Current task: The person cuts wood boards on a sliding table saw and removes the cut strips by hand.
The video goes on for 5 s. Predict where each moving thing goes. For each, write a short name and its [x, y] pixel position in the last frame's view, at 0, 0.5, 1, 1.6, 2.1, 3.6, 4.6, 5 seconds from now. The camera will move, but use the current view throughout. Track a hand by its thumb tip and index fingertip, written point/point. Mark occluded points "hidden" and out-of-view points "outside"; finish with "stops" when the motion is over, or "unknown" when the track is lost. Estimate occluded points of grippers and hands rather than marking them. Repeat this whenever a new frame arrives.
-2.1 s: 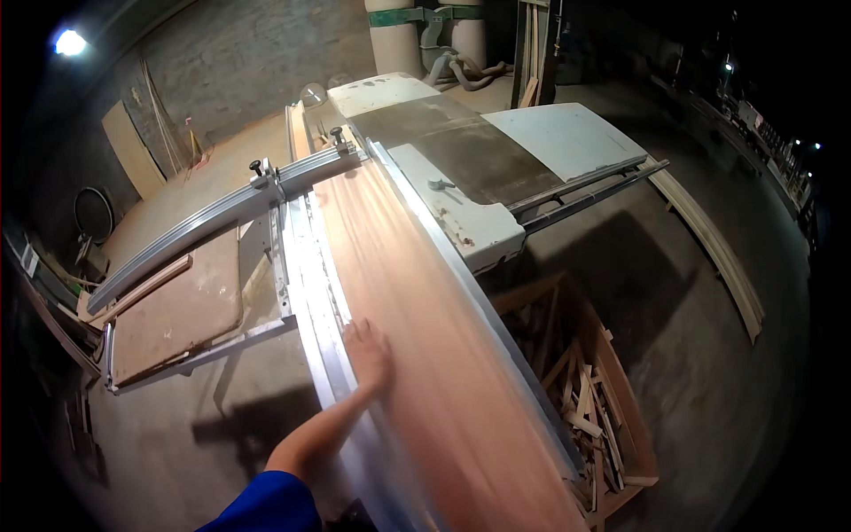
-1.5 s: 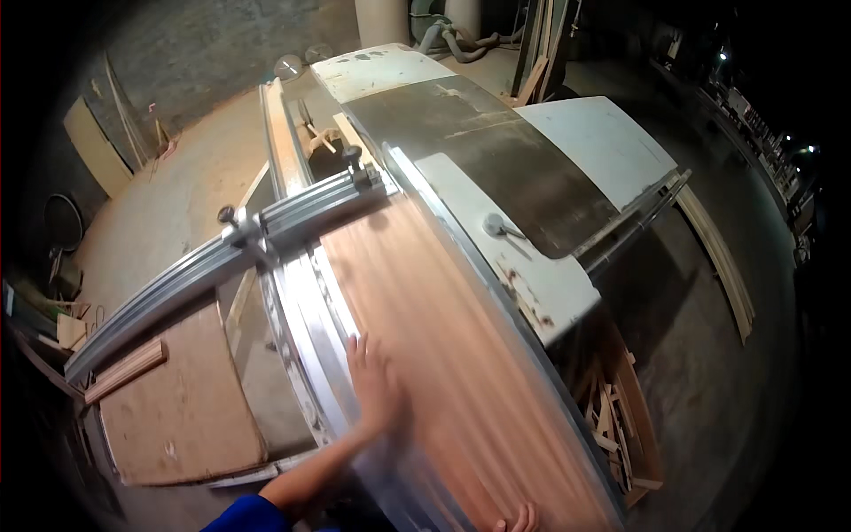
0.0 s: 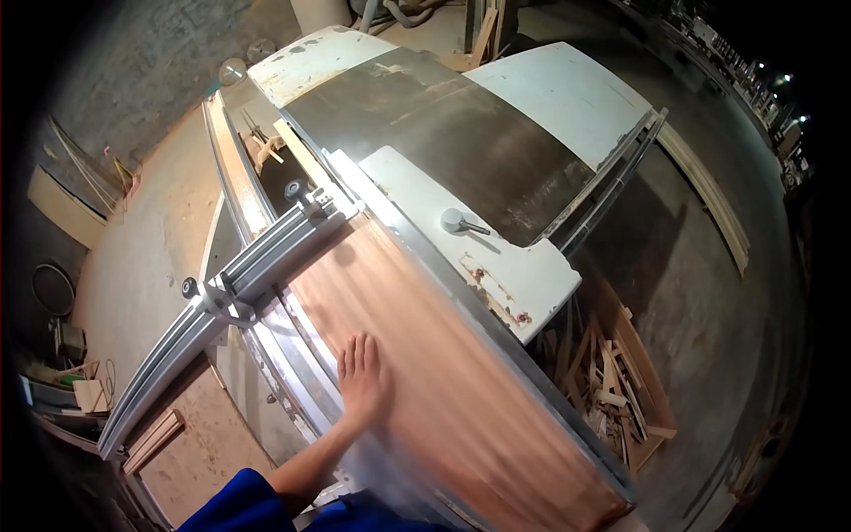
long reddish wood board: [439, 379] [426, 411] [407, 385] [407, 385] [407, 385] [407, 385] [467, 442] [462, 424]
aluminium sliding saw table with crosscut fence: [339, 432] [349, 455] stops
white rip fence with locking lever and metal rail: [452, 246] [452, 246] [452, 246] [462, 264] [467, 269] [466, 257] [481, 274] [481, 274]
left hand: [385, 369]/[369, 340] [365, 384]/[348, 354] [469, 221]/[468, 196] [452, 238]/[461, 211] [456, 231]/[461, 210] [455, 236]/[461, 209] [336, 391]/[309, 376] [377, 389]/[343, 378]
right hand: [618, 488]/[630, 485] [649, 522]/[655, 519] [580, 322]/[568, 338] [627, 234]/[613, 227] [577, 235]/[565, 228] [591, 305]/[584, 299] outside/[573, 522] outside

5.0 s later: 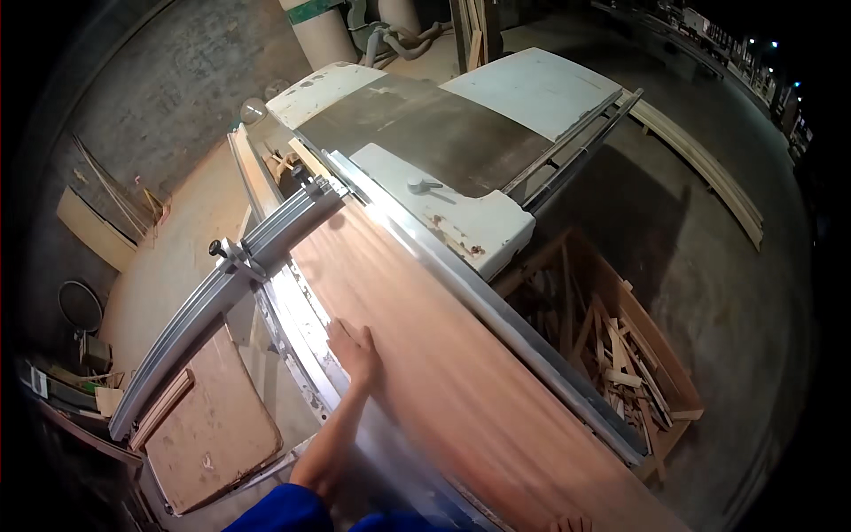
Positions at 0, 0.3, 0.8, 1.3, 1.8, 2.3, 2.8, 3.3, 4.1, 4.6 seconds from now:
long reddish wood board: [445, 372] [451, 364] [437, 345] [436, 342] [435, 343] [436, 346] [445, 349] [446, 347] [514, 411] [517, 405]
aluminium sliding saw table with crosscut fence: [372, 432] [372, 432] [371, 415] [373, 405] [376, 405] [379, 408] [385, 414] [380, 407] [422, 455] [430, 447]
left hand: [365, 333]/[337, 323] [365, 323]/[339, 313] [366, 322]/[342, 309] [361, 318]/[344, 306] [358, 318]/[342, 307] [360, 323]/[344, 311] [363, 326]/[349, 315] [358, 314]/[343, 305] [471, 432]/[452, 420] [464, 421]/[441, 413]
right hand: outside/[554, 528] outside/[555, 522] [545, 531]/[558, 512] [545, 513]/[556, 494] [544, 508]/[555, 488] [543, 508]/[554, 488] [544, 510]/[554, 491] [538, 514]/[547, 496] [536, 513]/[546, 493] [580, 521]/[577, 516]

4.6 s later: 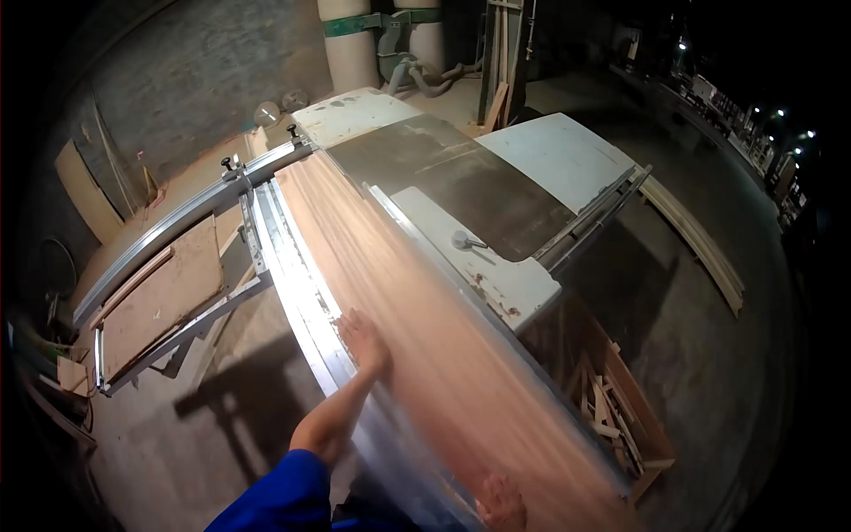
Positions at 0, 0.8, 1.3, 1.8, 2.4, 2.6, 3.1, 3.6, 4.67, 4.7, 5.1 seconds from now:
long reddish wood board: [425, 326] [531, 474] [460, 372] [444, 367] [479, 417] [477, 415] [454, 401] [402, 365] [362, 309] [360, 308] [346, 287]
aluminium sliding saw table with crosscut fence: [339, 359] [429, 504] [382, 400] [381, 399] [411, 466] [396, 451] [378, 437] [349, 404] [318, 345] [317, 343] [308, 320]
left hand: [372, 325]/[353, 312] [416, 394]/[400, 381] [415, 375]/[405, 368] [456, 437]/[437, 422] [398, 385]/[384, 375] [430, 431]/[407, 421] [438, 444]/[422, 432] [412, 421]/[395, 405] [319, 361]/[311, 361] [316, 357]/[308, 358] [302, 332]/[295, 332]
right hand: [496, 497]/[490, 482] outside/[520, 521] [517, 525]/[520, 511] [488, 492]/[488, 477] outside/[528, 528] [510, 529]/[515, 516] [494, 519]/[496, 505] [489, 514]/[488, 501] [401, 424]/[398, 406] [397, 420]/[395, 402] [374, 388]/[371, 372]

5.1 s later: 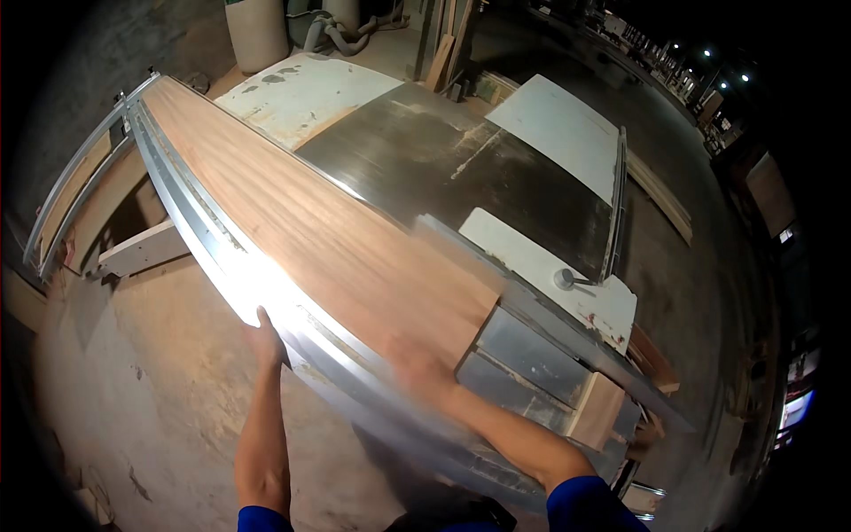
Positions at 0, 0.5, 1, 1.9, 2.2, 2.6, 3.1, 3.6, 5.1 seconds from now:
long reddish wood board: [312, 226] [278, 198] [247, 176] [141, 111] [193, 120] [191, 127] [177, 123] hidden hidden
aluminium sliding saw table with crosscut fence: [259, 286] [236, 259] [213, 229] [122, 153] [163, 164] [31, 172] stops
long thin wood strip: hidden hidden hidden [303, 99] [303, 99] [303, 99] [303, 99] [252, 88] [75, 161]
left hand: [259, 309]/[247, 310] [227, 276]/[221, 280] [216, 254]/[206, 267] [141, 321]/[145, 321] [128, 209]/[131, 203] [186, 117]/[190, 107] [180, 112]/[184, 104] [124, 185]/[127, 181] [68, 162]/[74, 162]
right hand: [397, 366]/[389, 345] [346, 328]/[339, 308] [310, 302]/[305, 281] [167, 115]/[166, 101] [212, 138]/[221, 128] [218, 132]/[228, 120] [207, 122]/[215, 110] [238, 82]/[241, 78] [66, 173]/[68, 171]

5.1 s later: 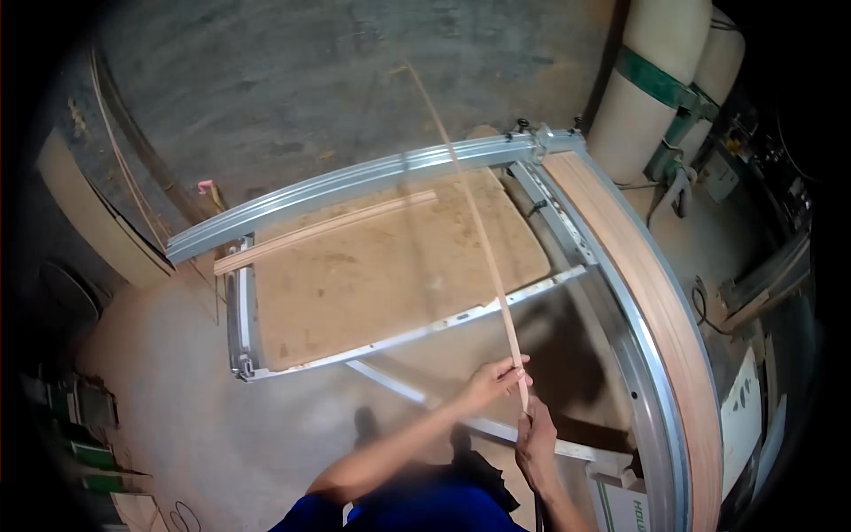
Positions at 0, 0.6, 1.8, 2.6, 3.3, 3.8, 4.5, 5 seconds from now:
long thin wood strip: [516, 352] [446, 430] [375, 515] [369, 502] [368, 502] [361, 489] [377, 421] [396, 437]
grooved wood moulding: [323, 229] [356, 225] [369, 420] [354, 421] [354, 425] [348, 405] [358, 345] [350, 251]
left hand: [517, 369]/[522, 365] [296, 267]/[297, 249] [377, 418]/[381, 419] [366, 415]/[371, 407] [362, 414]/[362, 405] [340, 381]/[363, 400] [347, 321]/[366, 341] [317, 284]/[314, 277]
right hand: [524, 419]/[525, 408] [415, 479]/[410, 479] outside outside outside outside outside outside

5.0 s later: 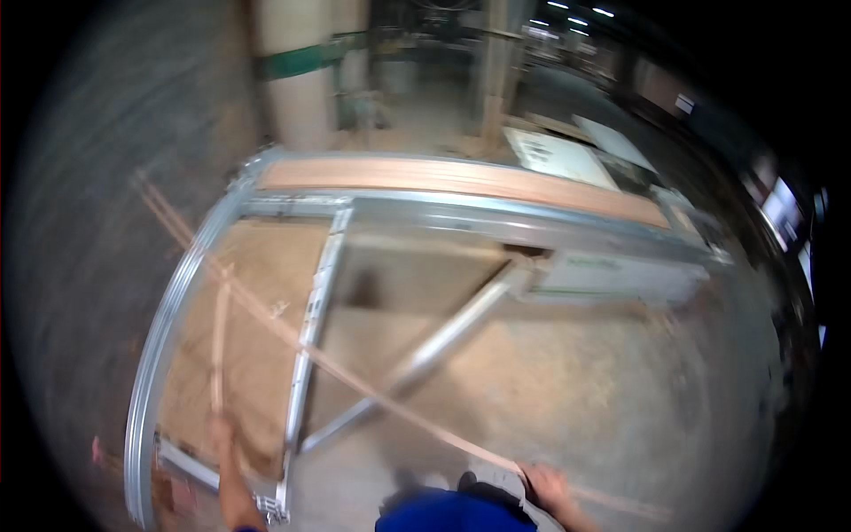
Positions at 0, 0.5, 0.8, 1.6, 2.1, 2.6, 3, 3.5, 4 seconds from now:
long thin wood strip: [386, 402] [547, 409] [664, 406] [788, 404] [803, 333] [773, 273] [787, 284] [740, 253] hidden
left hand: [228, 404]/[221, 405] [359, 307]/[359, 274] [552, 275]/[559, 258] [789, 360]/[783, 358] [800, 331]/[802, 333] [775, 263]/[775, 272] [769, 253]/[768, 250] [706, 276]/[703, 277] [693, 304]/[688, 307]
right hand: [524, 476]/[519, 464] [614, 453]/[614, 441] [676, 439]/[685, 442] unknown

